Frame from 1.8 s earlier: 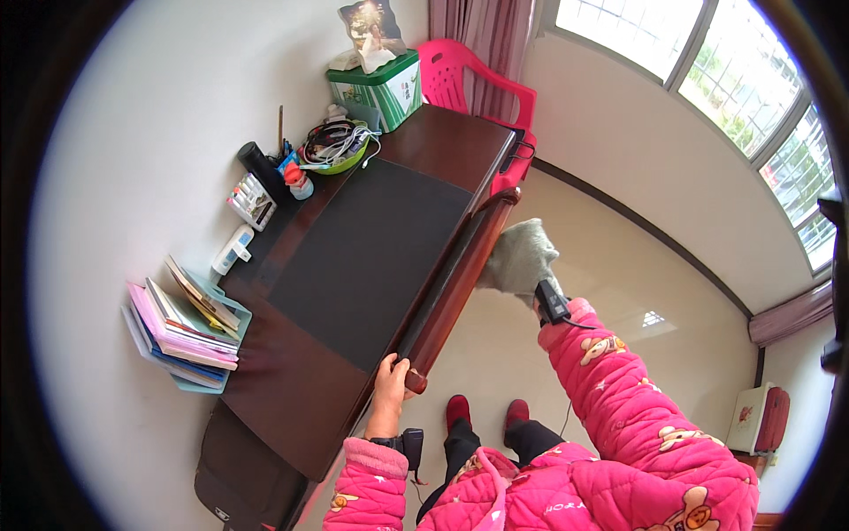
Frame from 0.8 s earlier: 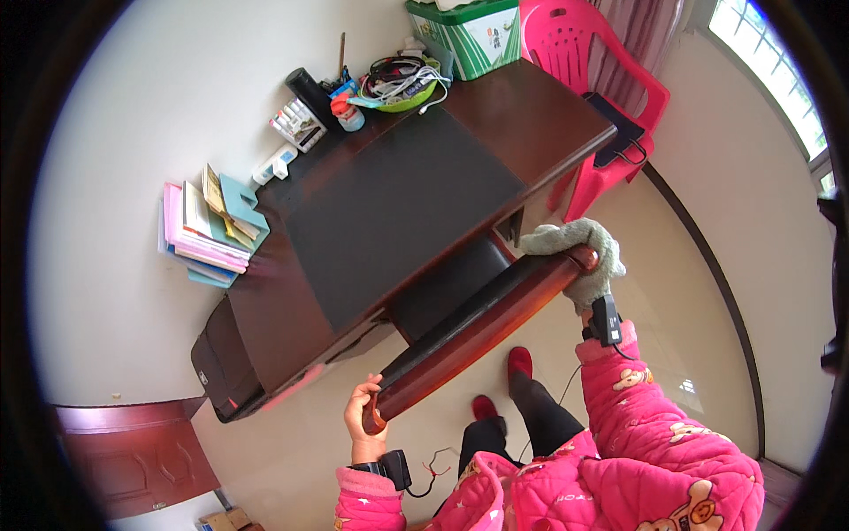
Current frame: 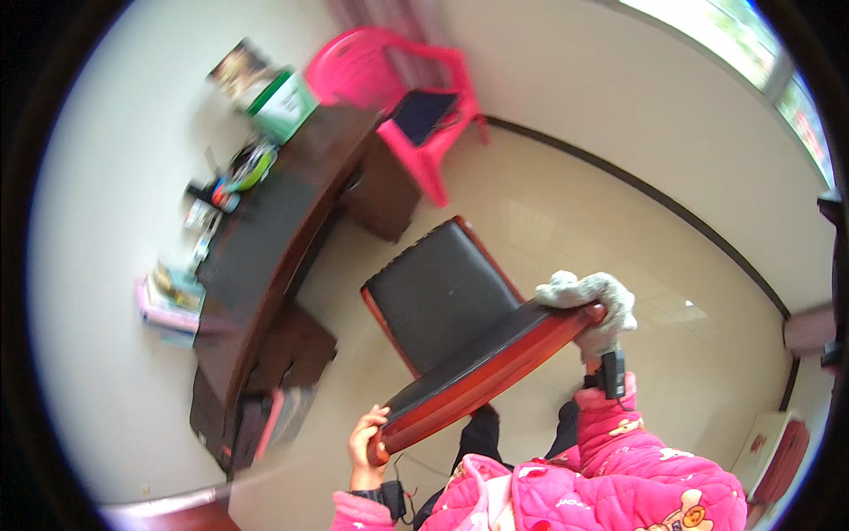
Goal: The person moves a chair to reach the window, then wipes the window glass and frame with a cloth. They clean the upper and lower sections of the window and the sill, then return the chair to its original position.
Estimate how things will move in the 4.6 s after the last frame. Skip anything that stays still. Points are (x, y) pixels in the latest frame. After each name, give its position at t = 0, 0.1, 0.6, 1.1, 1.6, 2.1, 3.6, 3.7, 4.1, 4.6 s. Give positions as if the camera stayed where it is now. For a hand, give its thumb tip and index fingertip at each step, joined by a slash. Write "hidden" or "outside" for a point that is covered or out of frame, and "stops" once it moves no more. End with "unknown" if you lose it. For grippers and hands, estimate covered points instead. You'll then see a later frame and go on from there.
wooden chair with black padding: (462, 335) (509, 315) (678, 274) (742, 280) (772, 298) (779, 324) (775, 319) stops
gray-green cleaning cloth: (594, 299) (643, 301) (771, 322) (793, 360) (815, 368) (818, 391) (817, 276) (817, 276) (825, 281) (831, 284)
left hand: (383, 434)/(381, 434) (393, 412)/(401, 402) (576, 295)/(585, 293) (714, 251)/(717, 257) (756, 274)/(759, 280) (772, 328)/(772, 331) (749, 112)/(753, 116) (752, 108)/(756, 112) (772, 116)/(774, 119) (793, 143)/(795, 146)
right hand: (602, 286)/(588, 300) (634, 292)/(622, 300) (768, 304)/(762, 308) (800, 356)/(795, 353) (819, 362)/(815, 364) (824, 388)/(820, 380) (825, 279)/(822, 275) (826, 281)/(823, 275) (834, 288)/(831, 280) (838, 294)/(835, 287)

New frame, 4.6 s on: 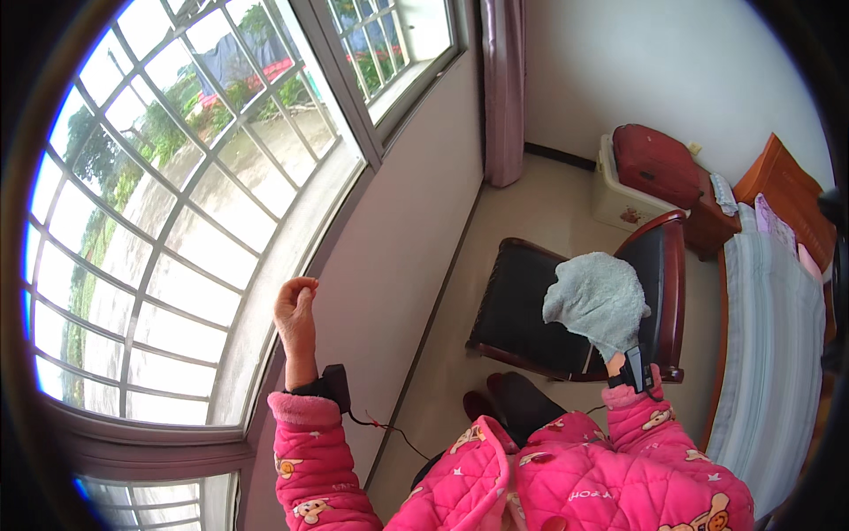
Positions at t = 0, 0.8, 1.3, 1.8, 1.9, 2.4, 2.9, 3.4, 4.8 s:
gray-green cleaning cloth: (597, 300) (526, 197) (538, 178) (464, 45) (442, 13) outside hidden hidden hidden
left hand: (305, 287)/(310, 280) (320, 244)/(326, 233) (357, 243)/(352, 234) (291, 12)/outside outside unknown
right hand: (618, 273)/(601, 278) (502, 202)/(507, 198) (519, 182)/(522, 178) (444, 49)/(443, 51) (416, 19)/(415, 19) outside unknown

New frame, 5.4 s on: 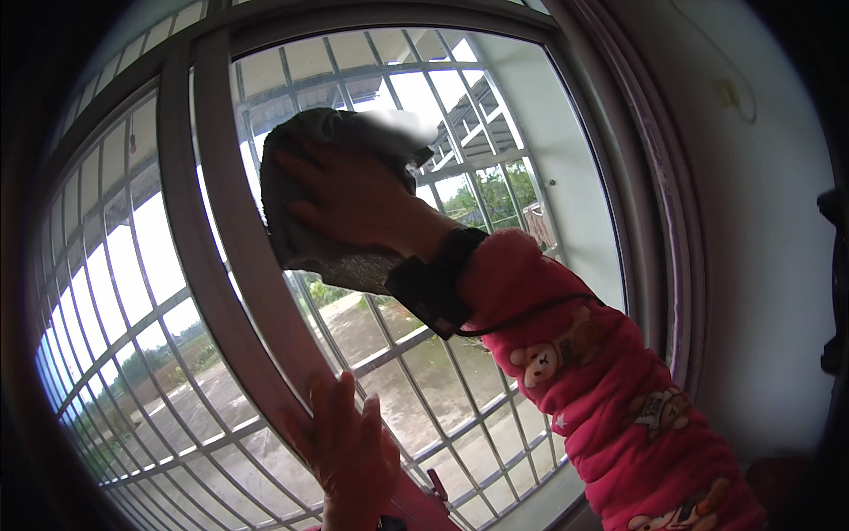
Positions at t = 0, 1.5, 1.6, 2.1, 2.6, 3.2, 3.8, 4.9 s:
gray-green cleaning cloth: (338, 196) (361, 88) (424, 75) (582, 166) (300, 154) (485, 56) (566, 97) (608, 375)
left hand: (377, 436)/(372, 407) (395, 419)/(385, 376) (374, 415)/(366, 371) (386, 425)/(376, 388) (394, 440)/(383, 395) (396, 465)/(382, 425) (426, 432)/(408, 393) (381, 330)/(385, 243)
right hand: (303, 205)/(289, 164) (325, 98)/(322, 70) (390, 75)/(391, 53) (556, 161)/(564, 138) (272, 170)/(256, 130) (467, 59)/(454, 31) (549, 90)/(542, 82) (609, 355)/(614, 343)

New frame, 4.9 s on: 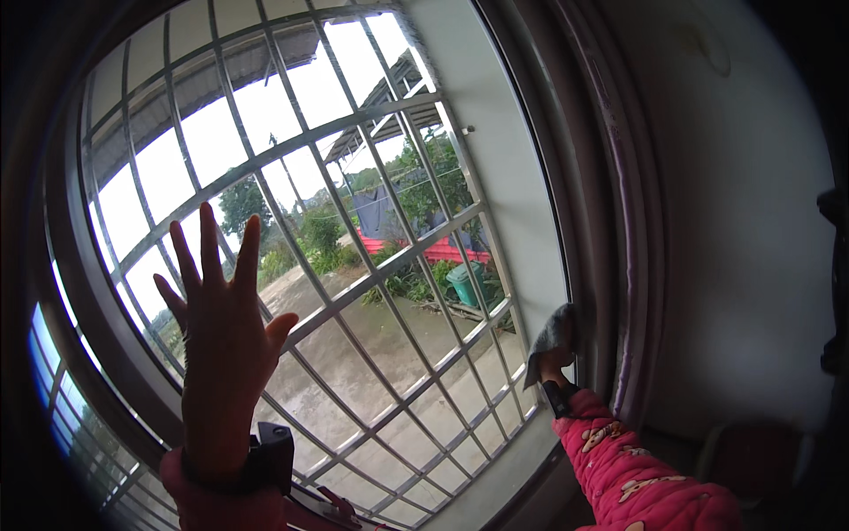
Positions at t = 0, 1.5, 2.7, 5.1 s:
gray-green cleaning cloth: (553, 341) (313, 233) (352, 384) (439, 387)
left hand: (269, 319)/(250, 221) (338, 502)/(330, 497) (350, 519)/(331, 496) (374, 523)/(374, 517)
right hand: (553, 320)/(558, 306) (261, 232)/(263, 152) (322, 409)/(297, 352) (385, 423)/(409, 378)

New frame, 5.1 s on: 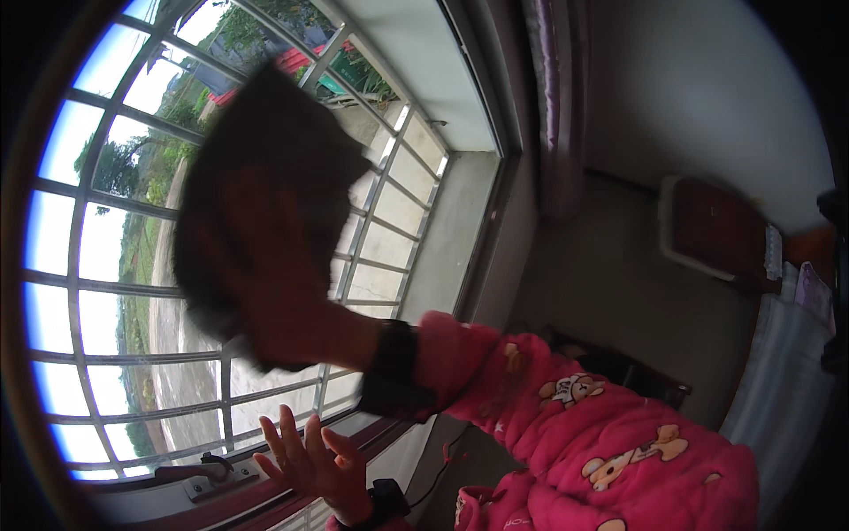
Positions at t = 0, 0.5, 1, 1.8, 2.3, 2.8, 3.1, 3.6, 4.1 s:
gray-green cleaning cloth: (268, 212) (460, 193) (420, 220) (464, 145) (465, 199) (362, 7) (445, 69) (499, 189) (496, 238)
left hand: (319, 430)/(314, 421) (318, 460)/(311, 455) (314, 415)/(301, 402) (256, 372)/(201, 373) (262, 357)/(206, 369) (278, 339)/(244, 331) (273, 354)/(233, 361) (248, 366)/(185, 392) (247, 341)/(185, 342)
right hand: (235, 308)/(216, 233) (434, 181)/(460, 148) (395, 229)/(421, 193) (430, 144)/(457, 111) (439, 183)/(466, 156) (314, 24)/outside (415, 79)/(415, 44) (501, 170)/(488, 159) (488, 247)/(480, 250)

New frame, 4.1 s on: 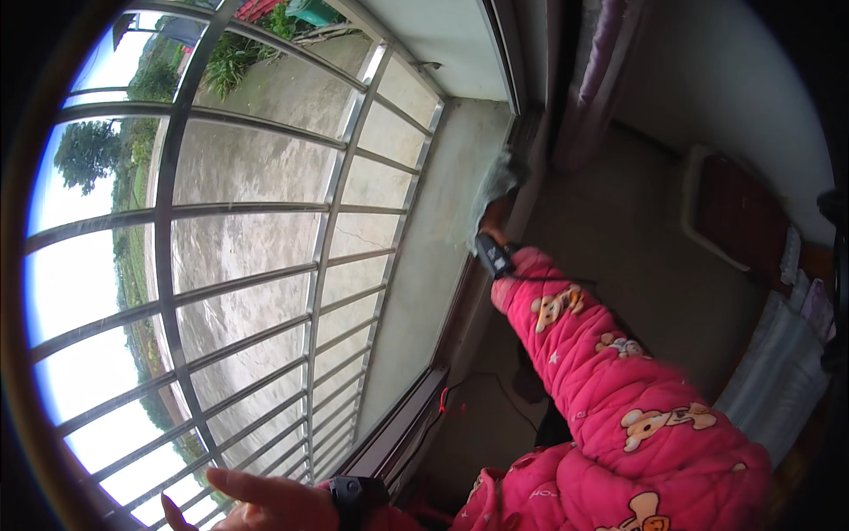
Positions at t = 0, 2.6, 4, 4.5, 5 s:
gray-green cleaning cloth: (496, 192) (439, 291) (268, 427) hidden (251, 444)
left hand: (205, 465)/(154, 489) (338, 394)/(310, 386) (365, 439)/(348, 422) (393, 431)/(393, 418) (418, 437)/(420, 427)
right hand: (487, 203)/(477, 205) (441, 257)/(429, 284) (234, 399)/(224, 403) unknown

